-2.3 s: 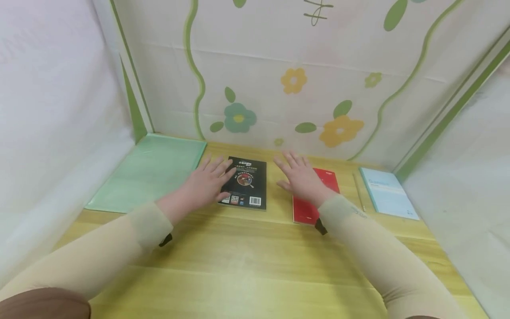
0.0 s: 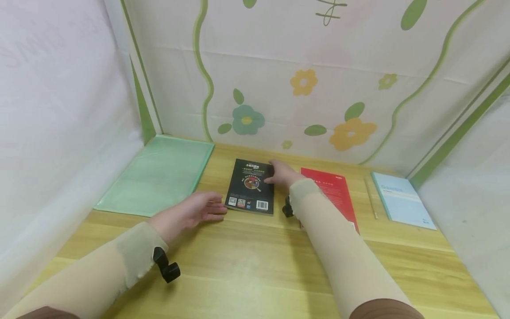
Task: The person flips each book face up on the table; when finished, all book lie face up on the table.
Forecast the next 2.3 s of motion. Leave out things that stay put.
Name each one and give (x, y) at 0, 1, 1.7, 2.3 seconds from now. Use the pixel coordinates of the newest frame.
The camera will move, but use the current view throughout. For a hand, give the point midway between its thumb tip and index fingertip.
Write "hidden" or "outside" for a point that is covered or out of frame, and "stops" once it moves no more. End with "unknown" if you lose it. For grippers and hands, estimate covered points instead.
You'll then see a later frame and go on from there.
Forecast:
right hand: (267, 171) (266, 171) (267, 170) (277, 164)

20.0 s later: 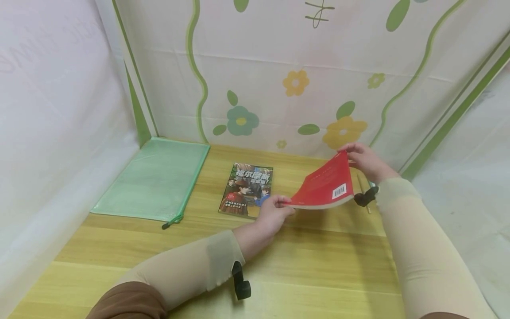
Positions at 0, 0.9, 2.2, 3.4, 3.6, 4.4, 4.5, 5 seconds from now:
red book: (326, 184) (320, 183) (319, 177) (318, 189) (318, 192) (319, 198) (319, 198) hidden
left hand: (295, 209) (294, 209) (293, 208) (310, 224) (315, 228) (326, 238) (327, 238) unknown
right hand: (343, 153) (346, 151) (347, 149) (341, 152) (339, 153) (330, 154) (328, 155) unknown

